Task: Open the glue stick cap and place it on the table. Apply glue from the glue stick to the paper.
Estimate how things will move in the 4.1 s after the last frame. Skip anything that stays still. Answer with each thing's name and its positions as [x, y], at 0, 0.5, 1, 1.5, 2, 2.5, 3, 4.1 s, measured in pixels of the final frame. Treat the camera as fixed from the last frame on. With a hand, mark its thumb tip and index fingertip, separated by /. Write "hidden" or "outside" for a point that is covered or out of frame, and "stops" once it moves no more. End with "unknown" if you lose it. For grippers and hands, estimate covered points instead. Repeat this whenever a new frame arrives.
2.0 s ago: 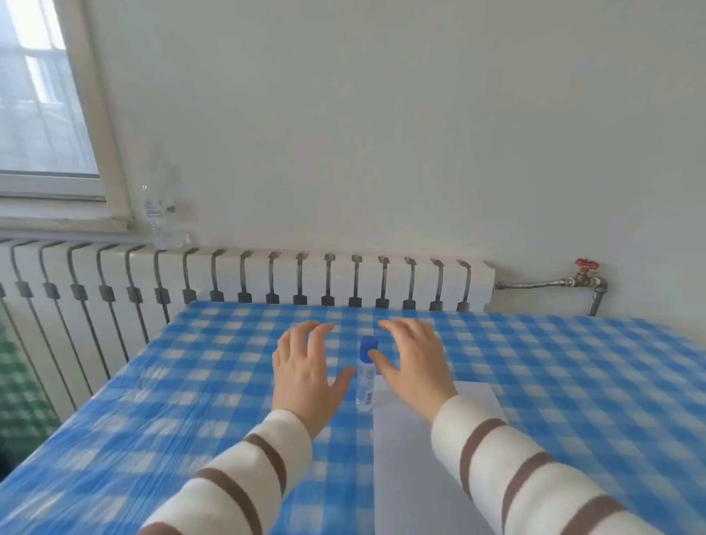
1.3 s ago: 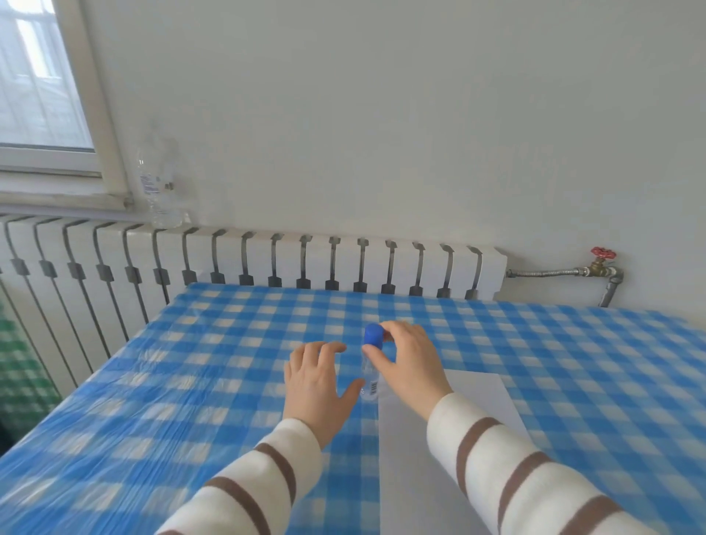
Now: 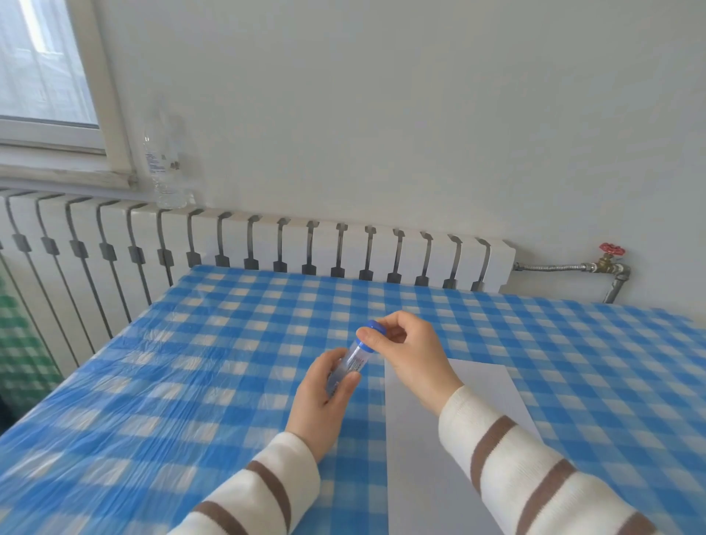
clear glue stick tube: [347, 365] [347, 364] [347, 370] [348, 369] [346, 370] [343, 366] [318, 353] [330, 346]
blue glue stick cap: [372, 336] [370, 336] [371, 344] [372, 342] [372, 346] [374, 337] [371, 352] [350, 379]
left hand: [356, 371]/[357, 357] [353, 368]/[350, 349] [352, 374]/[351, 354] [351, 374]/[349, 354] [351, 378]/[348, 358] [348, 373]/[344, 358] [324, 361]/[319, 350] [340, 354]/[328, 344]
right hand: [358, 325]/[368, 328] [368, 331]/[364, 312] [365, 328]/[370, 332] [374, 331]/[368, 317] [371, 330]/[368, 329] [384, 333]/[371, 316] [366, 363]/[359, 342] [340, 383]/[348, 353]

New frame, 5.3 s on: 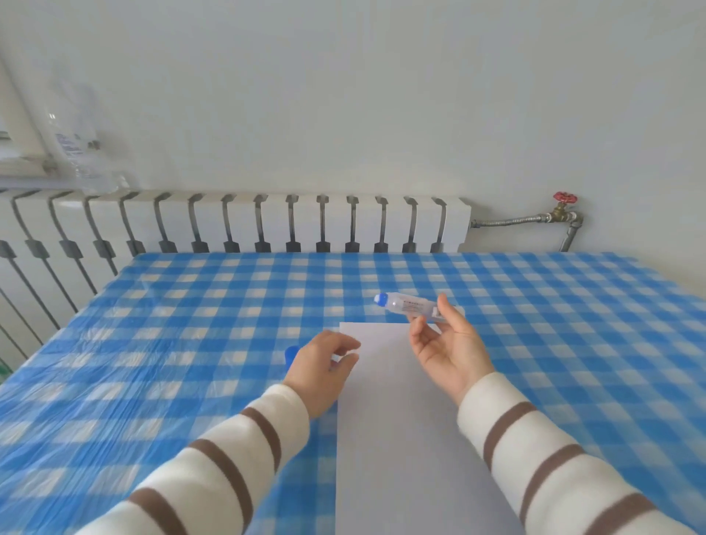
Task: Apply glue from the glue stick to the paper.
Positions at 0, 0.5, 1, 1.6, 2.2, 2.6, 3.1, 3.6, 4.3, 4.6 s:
clear glue stick tube: [413, 307] [403, 317] [388, 317] [386, 319] [415, 322] [439, 324] [473, 326] [492, 330] [407, 323] [384, 329]
left hand: [353, 352]/[360, 343] [345, 383]/[352, 368] [353, 376]/[361, 358] [354, 377]/[363, 357] [353, 376]/[363, 358] [354, 377]/[364, 358] [352, 379]/[361, 361] [354, 378]/[363, 356] [353, 380]/[361, 365] [353, 378]/[362, 365]
right hand: [434, 293]/[421, 303] [401, 305]/[404, 312] [384, 308]/[388, 312] [385, 306]/[389, 311] [415, 304]/[420, 314] [442, 304]/[444, 314] [483, 305]/[480, 319] [507, 308]/[503, 322] [415, 305]/[411, 316] [387, 310]/[386, 322]

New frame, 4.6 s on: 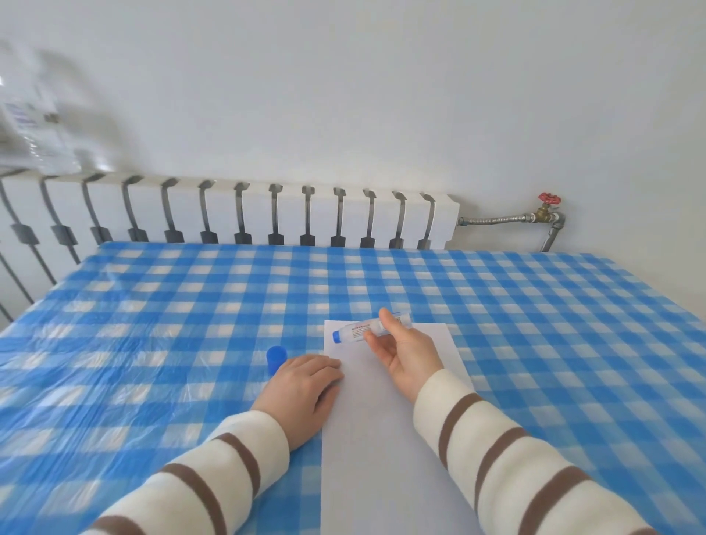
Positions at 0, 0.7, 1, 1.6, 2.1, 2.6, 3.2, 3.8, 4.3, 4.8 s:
clear glue stick tube: [372, 329] [382, 331] [397, 331] [425, 334] [460, 337] [489, 340] [470, 329] [372, 340] [376, 342] [411, 344]
left hand: [339, 380]/[348, 366] [338, 382]/[346, 370] [338, 380]/[348, 368] [336, 383]/[345, 370] [338, 382]/[346, 369] [338, 381]/[347, 368] [336, 383]/[345, 373] [332, 398]/[335, 395] [329, 402]/[338, 392] [330, 401]/[340, 390]
right hand: [376, 309]/[373, 321] [388, 312]/[386, 323] [403, 312]/[401, 323] [434, 313]/[431, 326] [471, 317]/[466, 330] [502, 321]/[496, 333] [488, 310]/[474, 325] [385, 320]/[379, 334] [386, 321]/[381, 335] [420, 323]/[417, 337]

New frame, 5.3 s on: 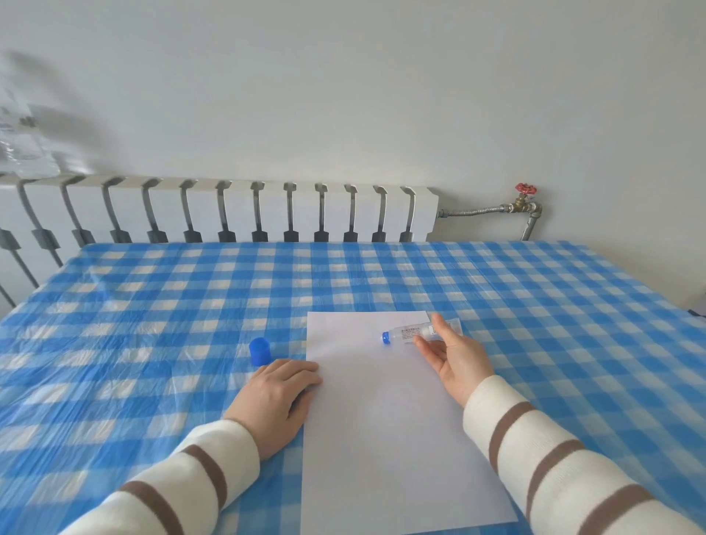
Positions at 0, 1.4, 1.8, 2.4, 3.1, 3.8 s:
clear glue stick tube: [421, 332] [444, 326] [363, 340] [351, 344] [376, 344] [424, 346]
left hand: [311, 390]/[321, 378] [311, 393]/[318, 380] [312, 395]/[316, 393] [311, 402]/[313, 402] stops
right hand: [431, 312]/[427, 326] [461, 307]/[449, 320] [375, 320]/[367, 334] [358, 321]/[353, 337] [384, 323]/[378, 336] [433, 325]/[428, 339]

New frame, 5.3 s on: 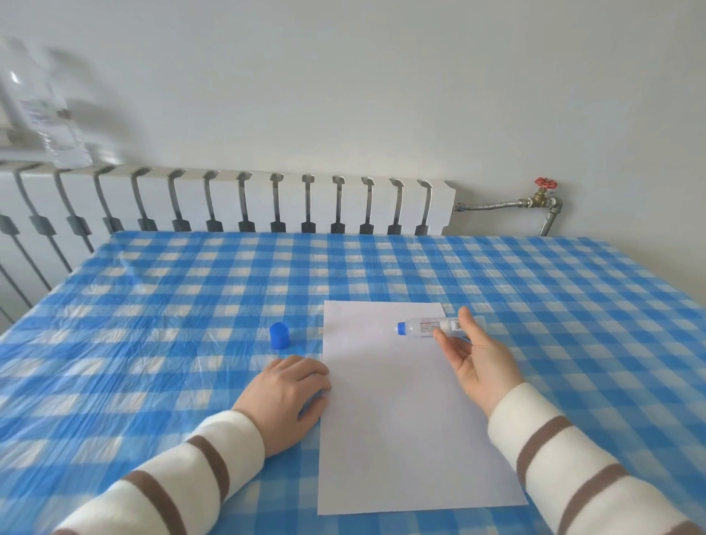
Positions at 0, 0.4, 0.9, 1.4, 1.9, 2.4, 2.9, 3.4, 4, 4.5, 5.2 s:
clear glue stick tube: [440, 328] [378, 338] [367, 340] [387, 342] [422, 343] [462, 346] [485, 348] [496, 351] [427, 346] [370, 359] [384, 363]
left hand: [323, 396]/[326, 393] [322, 399]/[326, 389] [322, 399]/[326, 389] [322, 398]/[328, 390] [322, 398]/[328, 389] [320, 399]/[328, 390] [321, 400]/[328, 389] [328, 396]/[331, 384] [320, 416]/[325, 399] [317, 430]/[325, 412] [319, 428]/[326, 416]
right hand: [458, 306]/[444, 319] [389, 315]/[382, 331] [376, 317]/[371, 332] [398, 320]/[390, 334] [432, 321]/[425, 336] [473, 322]/[467, 337] [500, 326]/[490, 338] [515, 327]/[504, 339] [446, 322]/[431, 335] [383, 334]/[372, 348] [397, 337]/[385, 351]

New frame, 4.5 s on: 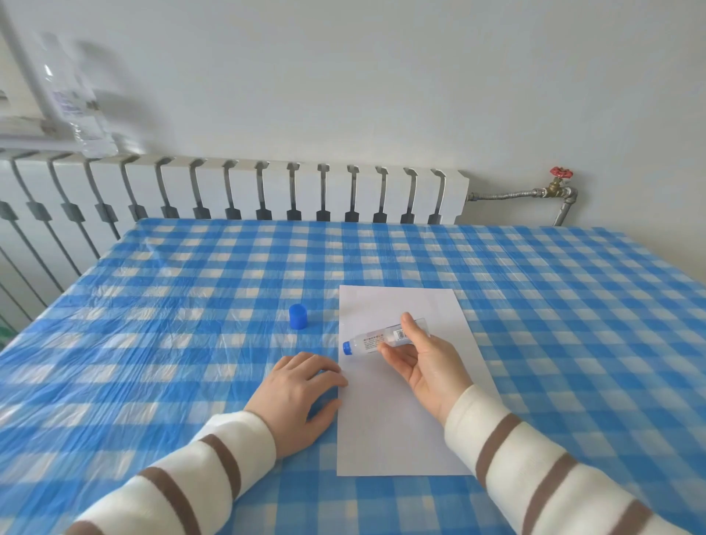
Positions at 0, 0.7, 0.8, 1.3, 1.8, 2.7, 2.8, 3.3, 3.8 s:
clear glue stick tube: [385, 338] [398, 342] [405, 341] [429, 344] [456, 347] [508, 351] [512, 351] [513, 348] [444, 331]
right hand: [398, 314]/[386, 328] [411, 317]/[399, 331] [416, 317]/[405, 330] [441, 319]/[437, 331] [469, 323]/[458, 336] [526, 327]/[515, 339] [531, 328]/[521, 339] [535, 325]/[521, 337] [465, 307]/[448, 318]

